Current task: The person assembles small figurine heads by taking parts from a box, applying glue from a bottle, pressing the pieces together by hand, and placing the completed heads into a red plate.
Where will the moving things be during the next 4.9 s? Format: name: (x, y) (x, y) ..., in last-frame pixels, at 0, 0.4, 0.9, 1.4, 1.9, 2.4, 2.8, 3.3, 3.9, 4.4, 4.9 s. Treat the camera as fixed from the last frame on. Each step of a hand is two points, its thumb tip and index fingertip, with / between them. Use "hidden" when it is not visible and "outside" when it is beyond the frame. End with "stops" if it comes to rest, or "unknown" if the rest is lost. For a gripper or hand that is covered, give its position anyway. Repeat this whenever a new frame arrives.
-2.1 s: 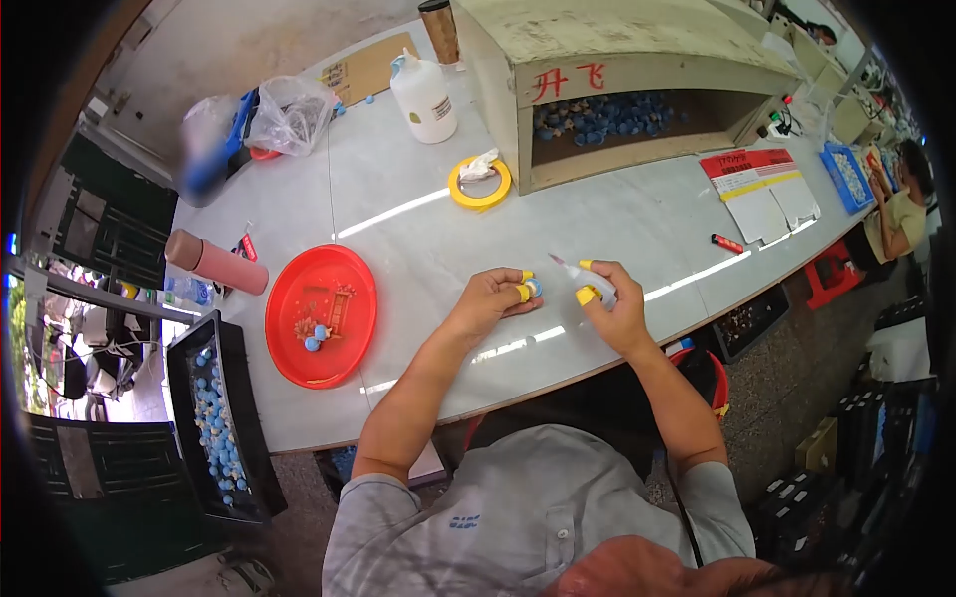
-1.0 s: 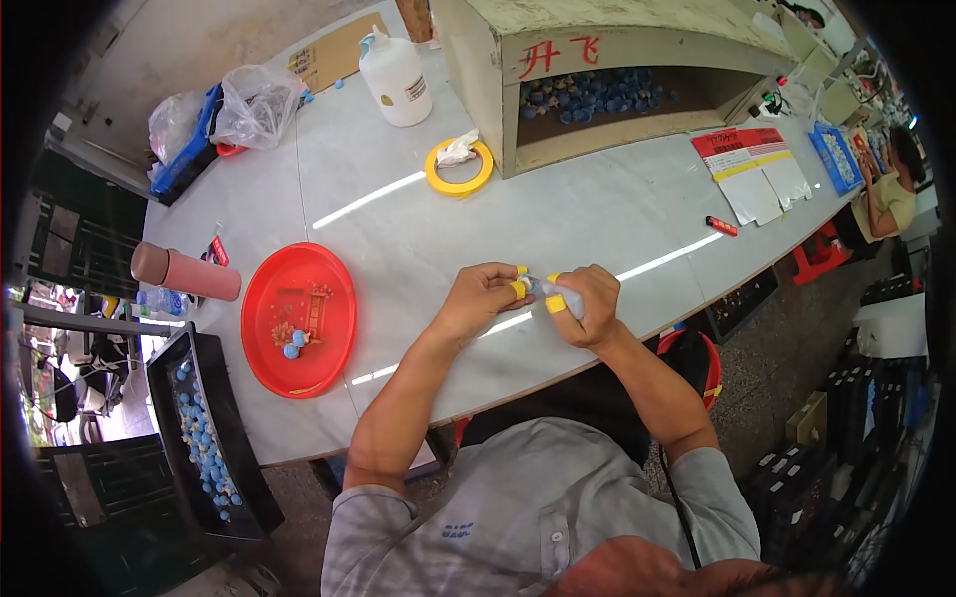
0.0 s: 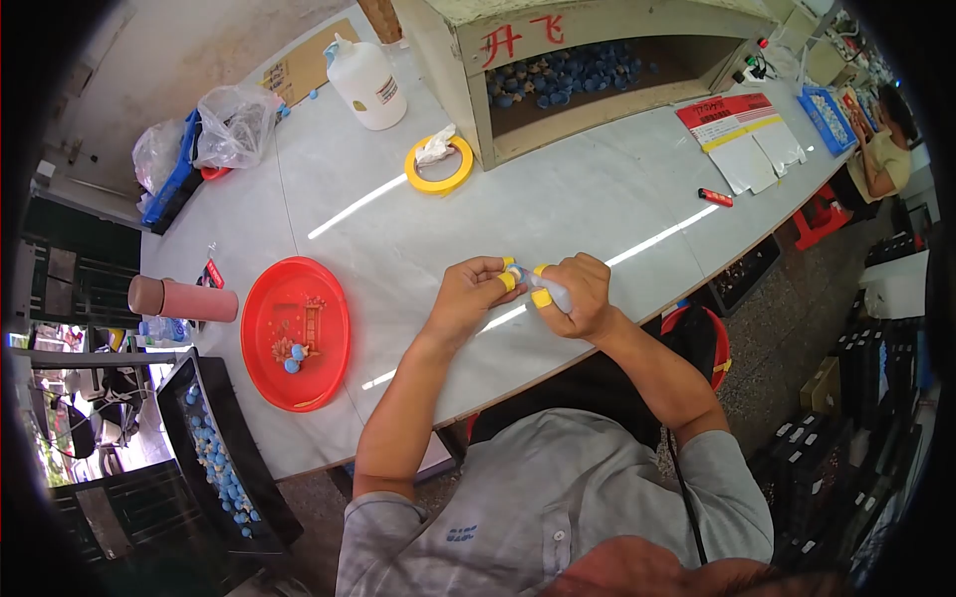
small clear glue bottle: (551, 293) (553, 296) (571, 287) (701, 235) (751, 210) stops
figurine head with blue hair: (512, 275) (511, 272) (512, 272) (510, 271) (514, 275) (511, 272) (511, 272) (506, 265) (502, 264) (496, 257) (499, 255)
blue figurine hair cap piece: hidden hidden hidden hidden hidden hidden hidden hidden (599, 191) (504, 254) (511, 245)
left hand: (511, 274)/(515, 266) (508, 273)/(514, 266) (507, 273)/(514, 264) (504, 273)/(510, 266) (510, 280)/(513, 269) (506, 277)/(510, 264) (505, 276)/(509, 264) (501, 269)/(504, 259) (498, 268)/(499, 259) (491, 264)/(494, 251) (485, 261)/(490, 248)
right hand: (540, 288)/(547, 277) (542, 292)/(548, 283) (555, 284)/(563, 271) (693, 240)/(700, 227) (742, 213)/(757, 211) (645, 108)/(643, 94) (622, 94)/(627, 88) (600, 209)/(590, 198) (610, 200)/(604, 188) (517, 266)/(518, 248) (515, 253)/(513, 238)

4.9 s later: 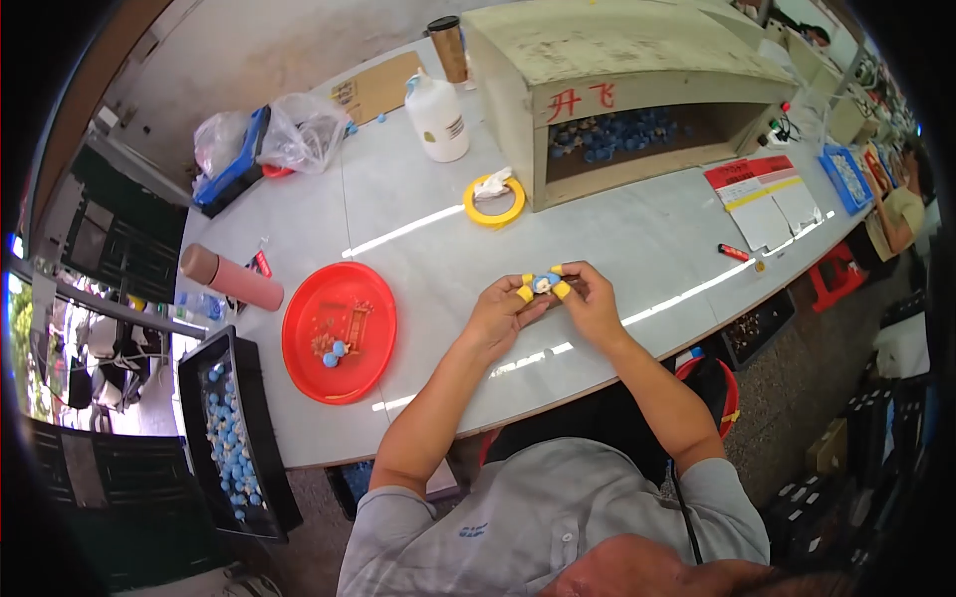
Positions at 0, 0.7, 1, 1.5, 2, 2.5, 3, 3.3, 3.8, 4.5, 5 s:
small clear glue bottle: (760, 261) (760, 261) (760, 261) (760, 261) (760, 261) (760, 261) (760, 261) (773, 274) (650, 268) (595, 281) (593, 277)
figurine head with blue hair: (541, 285) (544, 289) (543, 290) (545, 293) (553, 303) (552, 304) (540, 289) (546, 293) (550, 298) stops
blue figurine hair cap piece: (551, 279) (551, 285) (549, 288) (577, 282) (600, 286) stops
left hand: (528, 288)/(533, 279) (535, 295)/(538, 278) (538, 296)/(541, 281) (534, 293)/(548, 282) (542, 299)/(561, 294) (541, 299)/(562, 293) (530, 287)/(544, 279) (536, 292)/(552, 285) (540, 293)/(559, 290) stops
right hand: (555, 285)/(554, 272) (553, 293)/(553, 278) (556, 294)/(551, 279) (575, 290)/(578, 271) (606, 292)/(600, 275) (678, 283)/(691, 267) (728, 280)/(753, 272) (759, 270)/(785, 273) (643, 272)/(646, 249) (584, 281)/(583, 269) (581, 279)/(581, 267)

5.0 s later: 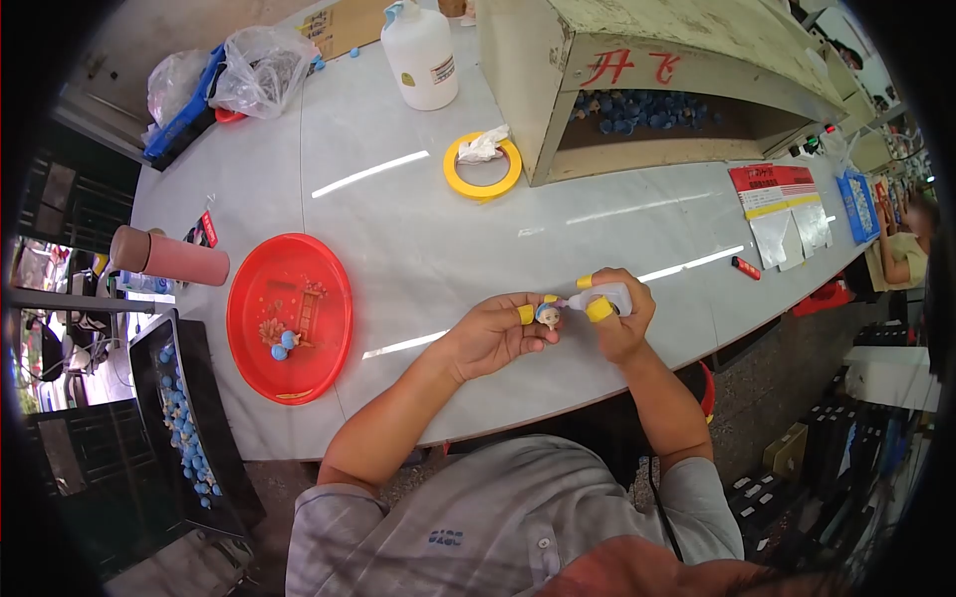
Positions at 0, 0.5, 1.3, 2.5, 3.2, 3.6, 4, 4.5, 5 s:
small clear glue bottle: (603, 298) (616, 298) (771, 301) stops
figurine head with blue hair: (547, 315) (548, 314) (545, 306) (536, 294) (539, 293) (538, 296) (539, 299) (535, 291) hidden
blue figurine hair cap piece: (597, 289) (597, 289) (597, 289) (545, 285) (550, 285) (547, 288) (547, 291) (536, 284) hidden
left hand: (535, 306)/(557, 303) (534, 305)/(557, 302) (537, 304)/(555, 295) (531, 296)/(546, 280) (533, 299)/(539, 278) (532, 300)/(541, 283) (532, 301)/(544, 289) (525, 291)/(535, 288) (515, 282)/(524, 278)
right hand: (589, 298)/(590, 282) (609, 293)/(607, 281) (764, 300)/(774, 304) (551, 302)/(554, 284) (555, 301)/(556, 286) (554, 302)/(555, 292) (554, 303)/(554, 295) (554, 301)/(555, 293) (535, 286)/(538, 286)

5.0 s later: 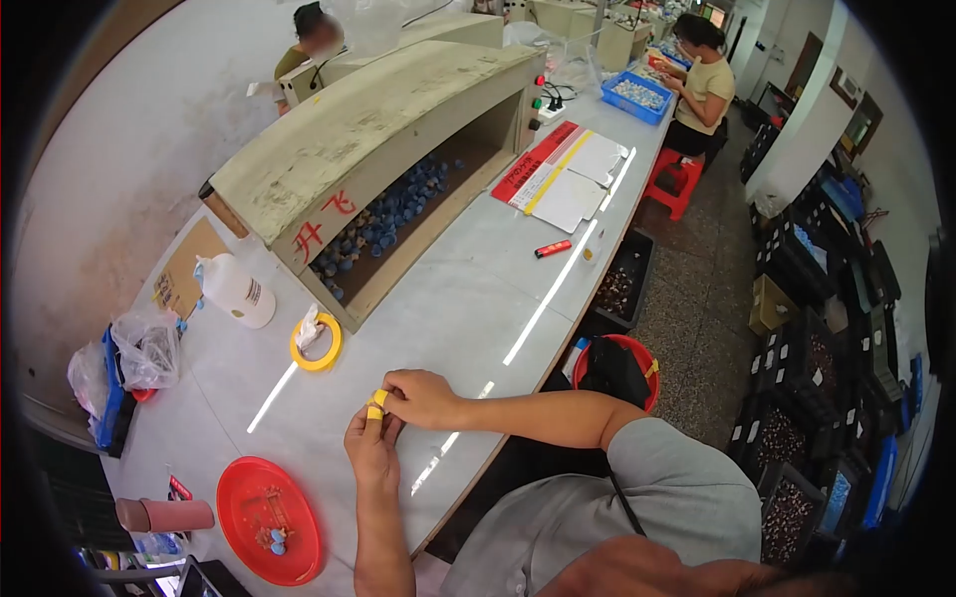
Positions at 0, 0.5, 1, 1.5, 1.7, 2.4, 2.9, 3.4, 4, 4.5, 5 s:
blue figurine hair cap piece: hidden hidden hidden hidden hidden (373, 395) (391, 398) stops
left hand: (372, 405)/(380, 398) (380, 404)/(386, 402) (382, 405)/(388, 403) (382, 405)/(389, 401) (382, 405)/(389, 401) (374, 403)/(369, 397) (390, 412)/(390, 399) stops
right hand: (384, 399)/(392, 396) (389, 395)/(402, 395) (394, 394)/(402, 395) (393, 393)/(400, 392) (392, 394)/(400, 396) (383, 393)/(381, 393) (396, 395)/(393, 395) stops

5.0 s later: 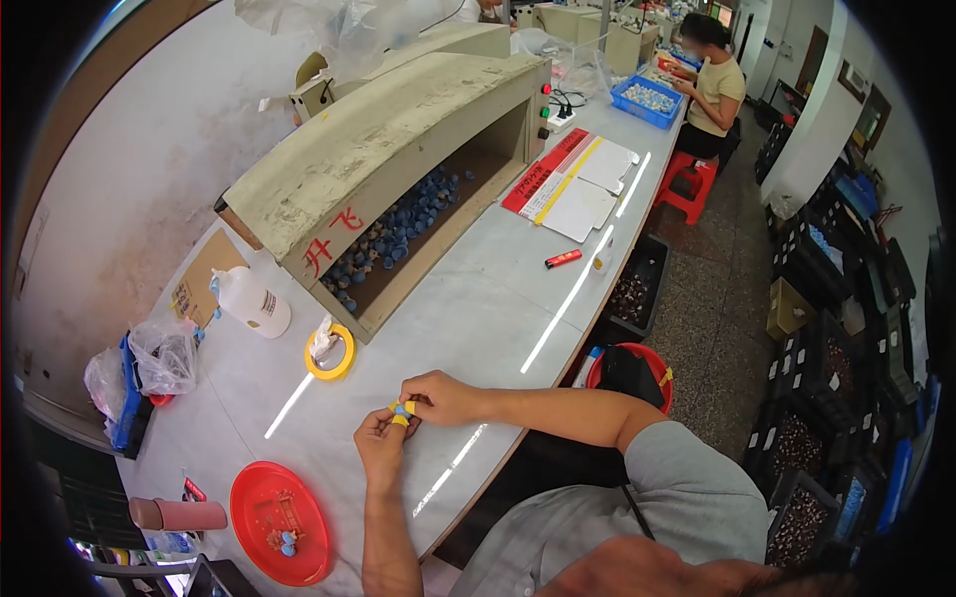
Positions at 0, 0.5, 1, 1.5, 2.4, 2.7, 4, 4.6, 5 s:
figurine head with blue hair: (400, 410) (401, 410) (401, 410) (400, 411) (400, 411) (401, 411) (402, 409) (353, 438) (318, 478)
blue figurine hair cap piece: (402, 409) (402, 408) (403, 409) (402, 409) (402, 409) (402, 409) (403, 408) (353, 435) (318, 476)
left hand: (399, 416)/(400, 409) (398, 419)/(399, 410) (399, 419)/(400, 410) (399, 419)/(400, 410) (400, 418)/(401, 411) (400, 419)/(401, 411) (401, 416)/(401, 409) (349, 452)/(341, 446) (272, 523)/(254, 520)

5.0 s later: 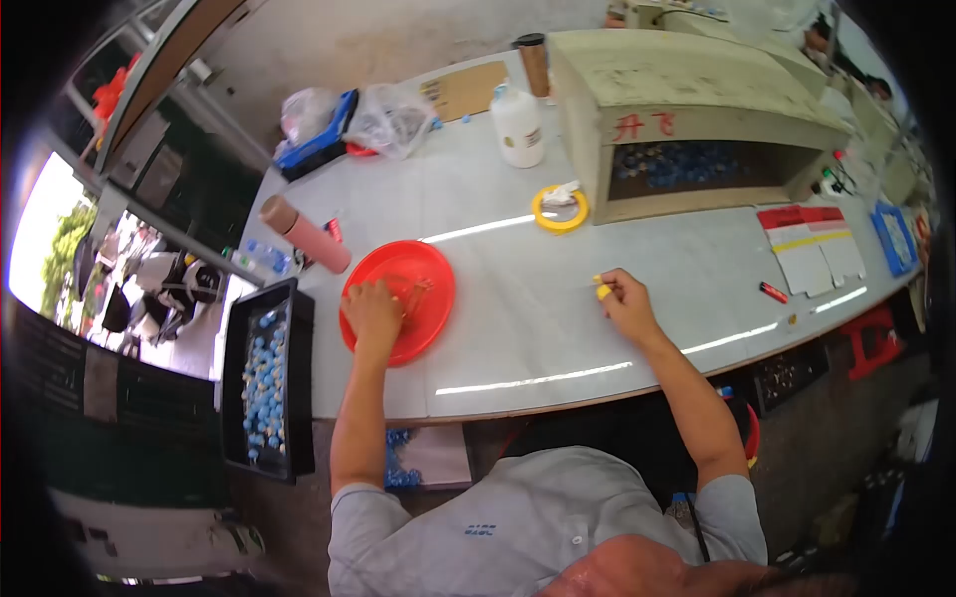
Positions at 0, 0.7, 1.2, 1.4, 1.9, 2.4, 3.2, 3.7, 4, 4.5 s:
small clear glue bottle: (793, 315) (793, 315) (793, 315) (793, 315) (793, 315) (791, 314) (629, 328) (624, 324) (622, 328) (619, 334)
figurine head with blue hair: (474, 290) (372, 304) stops
blue figurine hair cap piece: (475, 288) (372, 304) stops
figurine head with blue hair: hidden hidden (619, 248) (592, 293) (586, 298) (591, 310) stops
left hand: (398, 294)/(382, 281) (585, 296)/(582, 279) (575, 284)/(578, 278) (585, 288)/(591, 295) (584, 301)/(590, 290) (588, 312)/(593, 304) stops
right hand: (601, 289)/(597, 283) (627, 178)/(626, 155) (620, 255)/(626, 234) (593, 304)/(591, 274) (723, 329)/(744, 314) (784, 306)/(795, 306) (617, 325)/(625, 313) (615, 321)/(623, 310) (615, 325)/(622, 315) (612, 330)/(619, 320)

